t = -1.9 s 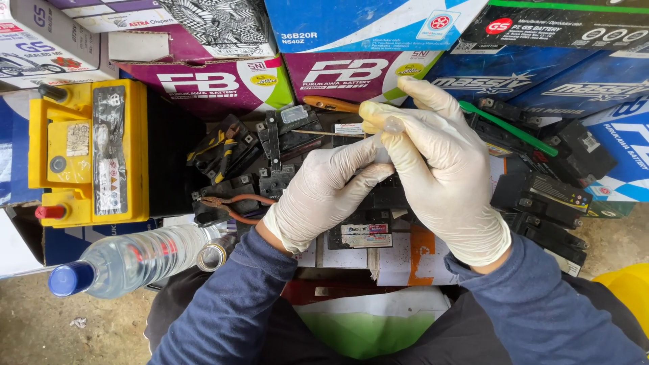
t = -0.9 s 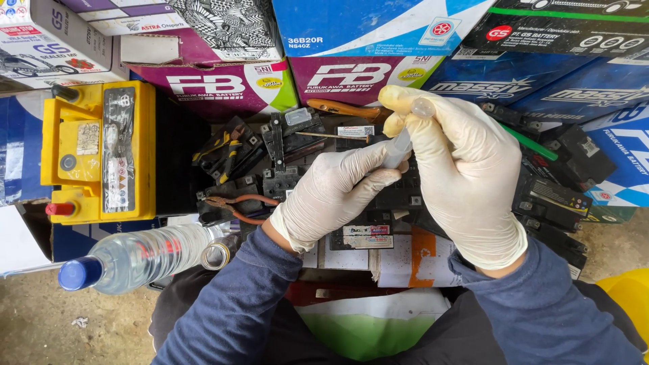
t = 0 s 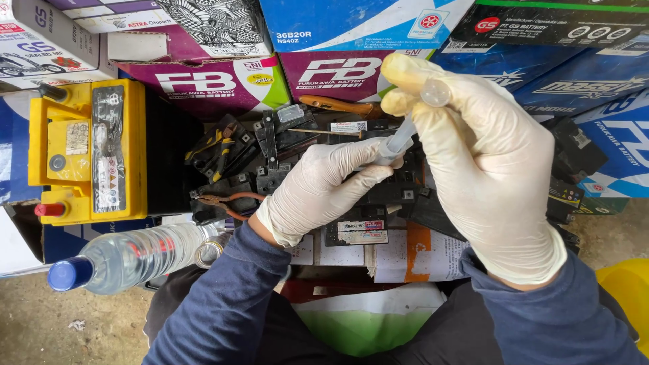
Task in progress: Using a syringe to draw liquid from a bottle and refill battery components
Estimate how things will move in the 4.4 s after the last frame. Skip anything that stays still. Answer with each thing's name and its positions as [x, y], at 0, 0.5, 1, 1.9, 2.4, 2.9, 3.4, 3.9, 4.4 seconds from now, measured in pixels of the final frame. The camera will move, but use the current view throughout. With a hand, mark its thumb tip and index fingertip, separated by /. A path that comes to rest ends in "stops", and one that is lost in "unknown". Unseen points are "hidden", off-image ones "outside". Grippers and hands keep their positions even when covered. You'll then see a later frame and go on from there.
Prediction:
clear plastic syringe: [405, 133] [413, 134] [415, 146] [301, 274] [253, 325] [248, 316] [252, 297] [243, 287] [419, 176]
left hand: [387, 172]/[402, 150] [391, 176]/[403, 161] [393, 177]/[397, 175] [270, 276]/[295, 241] [238, 289]/[261, 278] [222, 284]/[251, 281] [227, 279]/[256, 283] [221, 277]/[250, 267] [346, 280]/[357, 275]
right hand: [423, 102]/[407, 70] [430, 97]/[411, 75] [408, 171]/[393, 157] [318, 287]/[312, 274] outside/[235, 293] outside/[240, 291] [257, 321]/[248, 284] [245, 319]/[233, 275] [437, 183]/[436, 120]

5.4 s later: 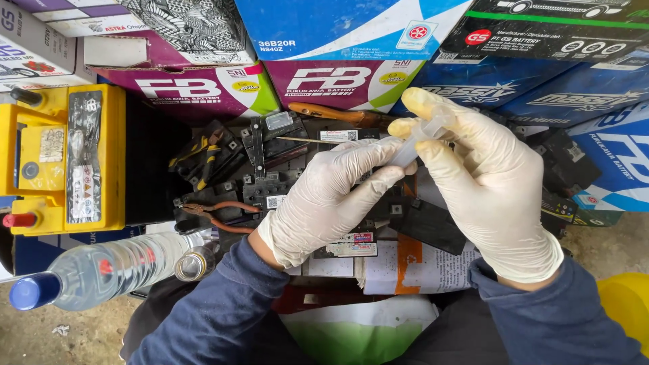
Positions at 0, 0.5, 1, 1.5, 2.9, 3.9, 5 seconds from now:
clear plastic syringe: [415, 145] [405, 149] [397, 156] [388, 168] [387, 155] [390, 152] [392, 155]
left hand: [401, 174]/[413, 165] [392, 178]/[400, 152] [386, 181]/[401, 167] [384, 191]/[393, 172] [384, 182]/[397, 152] [387, 183]/[398, 159] [383, 157]/[401, 123]
right hand: [422, 141]/[419, 97] [411, 148]/[406, 104] [406, 148]/[393, 125] [395, 163]/[384, 154] [394, 139]/[378, 125] [395, 130]/[390, 115] [394, 127]/[393, 122]

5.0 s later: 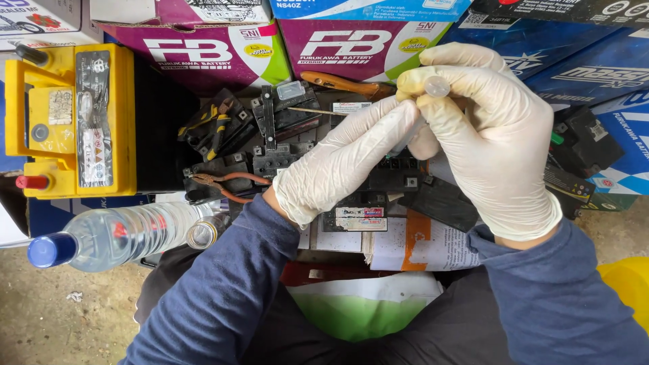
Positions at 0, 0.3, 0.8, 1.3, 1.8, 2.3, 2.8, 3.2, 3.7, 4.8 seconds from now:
clear plastic syringe: [418, 120] [414, 122] [418, 125] [416, 122] [415, 122] [411, 117] [422, 119] [428, 122] [444, 118] [440, 115]
left hand: [409, 120]/[427, 86] [410, 100]/[405, 149] [417, 103]/[411, 146] [417, 99]/[404, 147] [418, 101]/[446, 81] [404, 127]/[434, 64] [427, 90]/[444, 111] [417, 109]/[447, 76] [436, 108]/[430, 146] [421, 121]/[452, 94]
right hand: [423, 87]/[421, 82] [424, 95]/[410, 69] [426, 93]/[414, 88] [422, 87]/[415, 77] [424, 99]/[406, 61] [426, 90]/[389, 69] [428, 88]/[421, 79] [449, 84]/[427, 76] [465, 74]/[444, 75] [464, 76]/[447, 71]

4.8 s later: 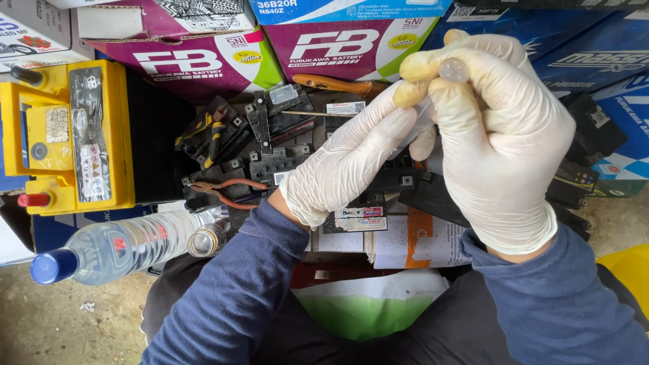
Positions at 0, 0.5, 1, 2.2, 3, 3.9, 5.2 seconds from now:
clear plastic syringe: [425, 113] [424, 115] [420, 110] [283, 291] [243, 280] [245, 264] [363, 193]
left hand: [407, 120]/[438, 90] [408, 117]/[438, 74] [408, 105]/[443, 84] [230, 283]/[264, 262] [219, 258]/[241, 250] [216, 255]/[237, 246] [338, 306]/[353, 303]
right hand: [444, 73]/[428, 68] [444, 73]/[429, 66] [439, 67]/[420, 65] [332, 336]/[318, 279] [238, 323]/[244, 263] [256, 283]/[256, 248] [373, 185]/[366, 157]

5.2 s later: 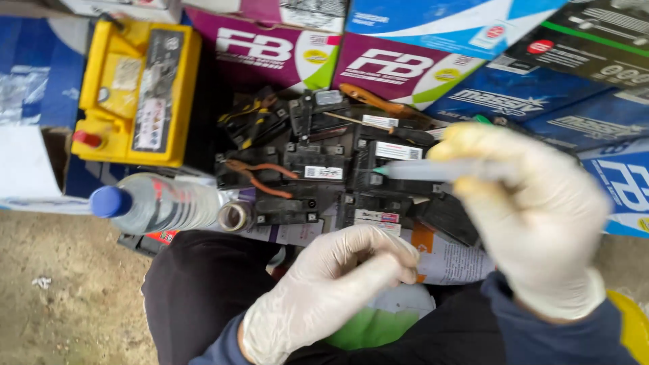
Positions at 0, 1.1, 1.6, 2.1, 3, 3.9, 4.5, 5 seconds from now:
clear plastic syringe: [446, 170] [480, 120] [472, 128] [461, 145] [456, 131] [453, 127] [459, 123] [457, 123]
left hand: [401, 269]/[414, 268] [472, 148]/[481, 114] [464, 158]/[477, 125] [454, 165]/[464, 147] [449, 158]/[458, 144] [443, 157]/[450, 133] [450, 156]/[460, 140] [450, 150]/[454, 149]
right hand: [457, 165]/[457, 141] [479, 112]/[482, 87] [483, 121]/[470, 102] [465, 139]/[450, 121] [472, 125]/[448, 105] [470, 103]/[453, 95] [483, 89]/[465, 80] [470, 96]/[458, 86]

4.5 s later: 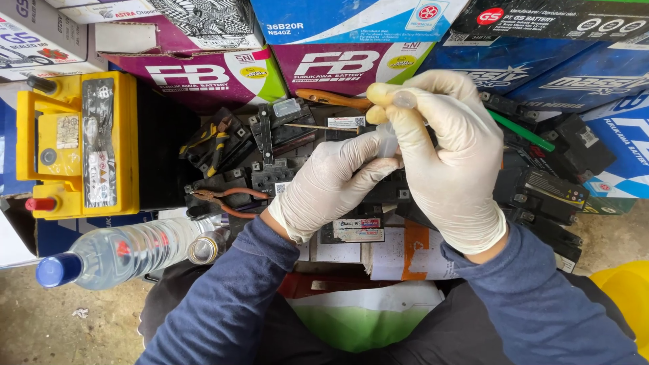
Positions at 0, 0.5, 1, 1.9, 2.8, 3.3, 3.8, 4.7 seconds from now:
clear plastic syringe: [389, 132] [388, 131] [389, 140] [398, 146] [409, 131] [408, 133] stops
left hand: [391, 166]/[404, 144] [388, 162]/[398, 156] [376, 135]/[396, 114] [395, 135]/[407, 151] [394, 142]/[421, 140] [396, 137]/[408, 159] stops
right hand: [393, 97]/[379, 86] [387, 104]/[375, 92] [383, 105]/[377, 96] [404, 117]/[377, 106] [412, 96]/[392, 87] [417, 93]/[392, 83] [411, 96]/[391, 84] [414, 91]/[386, 86]

